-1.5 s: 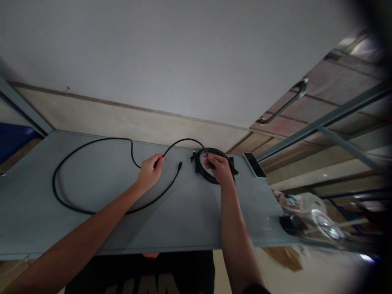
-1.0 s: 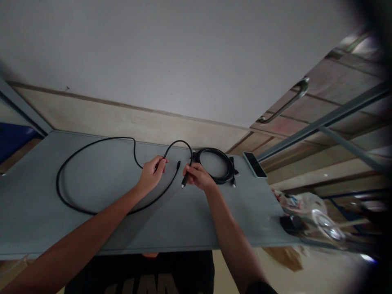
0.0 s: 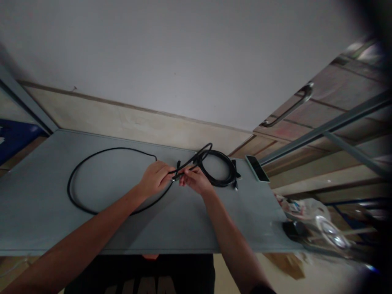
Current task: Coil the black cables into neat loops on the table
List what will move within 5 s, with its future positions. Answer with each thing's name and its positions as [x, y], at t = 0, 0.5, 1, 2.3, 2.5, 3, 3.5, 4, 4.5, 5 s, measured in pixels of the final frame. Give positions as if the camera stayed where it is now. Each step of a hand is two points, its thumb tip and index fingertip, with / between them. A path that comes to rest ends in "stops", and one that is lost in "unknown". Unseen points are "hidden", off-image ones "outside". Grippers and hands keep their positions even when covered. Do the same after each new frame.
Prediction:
black cable: [147, 157] [153, 172] [149, 173] [142, 176] [141, 175] [141, 174] [154, 170] [162, 173] [163, 174] [165, 180]
left hand: [172, 174]/[175, 172] [183, 206]/[185, 190] [169, 180]/[161, 182] [170, 166]/[166, 168] [166, 167]/[166, 167] [165, 165]/[171, 158] [166, 158]/[160, 156] [157, 151]/[159, 153] [163, 156]/[165, 157] [170, 163]/[175, 160]
right hand: [186, 170]/[181, 173] [174, 185]/[175, 189] [195, 165]/[190, 167] [206, 157]/[202, 159] [192, 162]/[192, 162] [182, 170]/[177, 160] [208, 157]/[206, 151] [203, 158]/[200, 152] [203, 158]/[204, 161] [199, 159]/[196, 159]

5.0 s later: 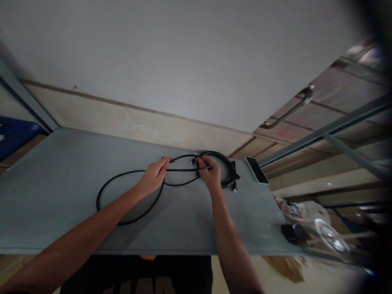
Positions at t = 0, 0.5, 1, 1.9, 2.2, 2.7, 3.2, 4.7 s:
black cable: [164, 180] [154, 185] [153, 186] [163, 174] [161, 176] [160, 189] [181, 172] [170, 176]
left hand: [168, 163]/[174, 161] [162, 159]/[164, 158] [165, 156]/[157, 173] [165, 160]/[161, 168] [159, 153]/[160, 155] [165, 160]/[168, 160] [165, 164]/[163, 169] [163, 157]/[162, 163]

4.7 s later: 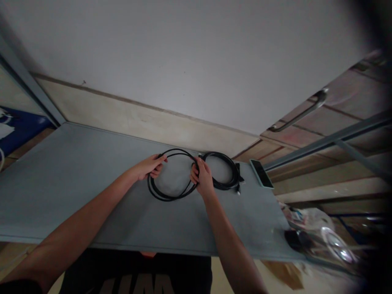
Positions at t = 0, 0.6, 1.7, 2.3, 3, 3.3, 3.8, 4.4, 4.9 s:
black cable: [173, 175] [171, 187] [178, 182] [169, 185] [173, 175] [170, 171] [169, 164] [166, 167] [165, 173]
left hand: [168, 156]/[166, 162] [169, 157]/[168, 165] [169, 157]/[172, 160] [168, 160]/[168, 165] [164, 161]/[168, 156] [152, 158]/[157, 155] [157, 150]/[153, 149] [156, 148]/[149, 155] [158, 152]/[156, 154]
right hand: [197, 159]/[192, 159] [184, 167]/[186, 175] [193, 162]/[192, 159] [184, 167]/[187, 172] [194, 163]/[192, 157] [192, 169]/[188, 160] [191, 165]/[192, 155] [190, 165]/[188, 156] [184, 168]/[183, 161]

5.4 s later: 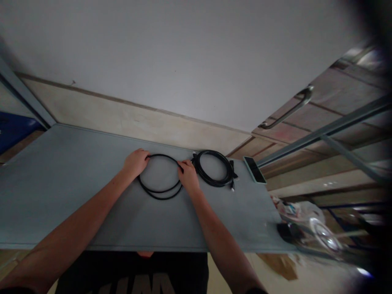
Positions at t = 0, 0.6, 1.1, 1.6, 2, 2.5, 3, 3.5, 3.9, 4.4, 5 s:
black cable: [160, 176] [160, 175] [161, 175] [160, 176] [162, 176] [165, 169] [152, 162] [136, 162] [128, 156] stops
left hand: [149, 158]/[150, 157] [149, 158]/[151, 156] [150, 158]/[151, 156] [152, 160]/[149, 157] [150, 159]/[149, 158] [148, 157]/[150, 154] [137, 148]/[140, 145] [125, 145]/[126, 143] [116, 143]/[116, 141] [118, 142]/[118, 139] [165, 167]/[170, 167]
right hand: [180, 167]/[175, 161] [180, 163]/[179, 164] [180, 163]/[178, 160] [178, 167]/[178, 160] [181, 166]/[179, 164] [187, 162]/[187, 157] [172, 164]/[174, 151] [156, 157]/[155, 152] [147, 153]/[145, 146] [150, 150]/[150, 143] [216, 156]/[218, 153]

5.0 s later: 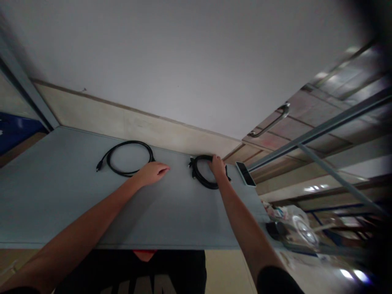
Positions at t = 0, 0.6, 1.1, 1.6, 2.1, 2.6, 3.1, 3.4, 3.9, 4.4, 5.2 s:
black cable: [209, 171] [225, 162] [188, 175] [170, 191] [170, 192] [168, 192] [168, 189] [167, 189] [163, 188] [150, 187] [150, 193]
left hand: [166, 170]/[170, 170] [168, 177]/[172, 177] [166, 162]/[172, 169] [164, 172]/[167, 168] [166, 166]/[168, 166] [164, 161]/[166, 161] [166, 165]/[167, 164] [166, 167]/[168, 165] [160, 162]/[162, 159] [150, 163]/[152, 164] [159, 169]/[161, 170]
right hand: [211, 160]/[213, 158] [236, 148]/[233, 150] [203, 164]/[203, 168] [190, 176]/[190, 183] [178, 163]/[177, 161] [182, 164]/[178, 162] [200, 163]/[199, 162] [211, 163]/[211, 161] [211, 160]/[209, 161] [195, 179]/[187, 177] [176, 181]/[170, 182]

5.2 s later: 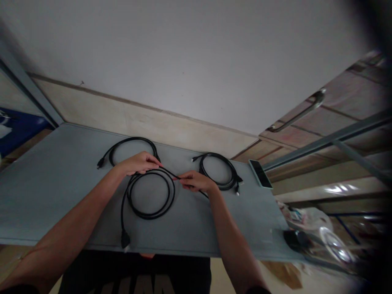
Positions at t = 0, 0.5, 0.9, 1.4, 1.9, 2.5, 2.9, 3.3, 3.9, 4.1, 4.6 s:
black cable: [151, 194] [167, 200] [162, 192] [172, 192] [174, 200] [176, 197] [175, 190] [176, 185] [176, 182] [176, 188] [183, 203]
left hand: [162, 169]/[164, 169] [171, 170]/[172, 169] [164, 163]/[164, 164] [167, 159]/[166, 160] [173, 163]/[173, 163] [172, 167]/[173, 168] [166, 167]/[168, 165] [166, 165]/[164, 164] [171, 171]/[170, 170] [173, 173]/[171, 173] [182, 182]/[180, 184]

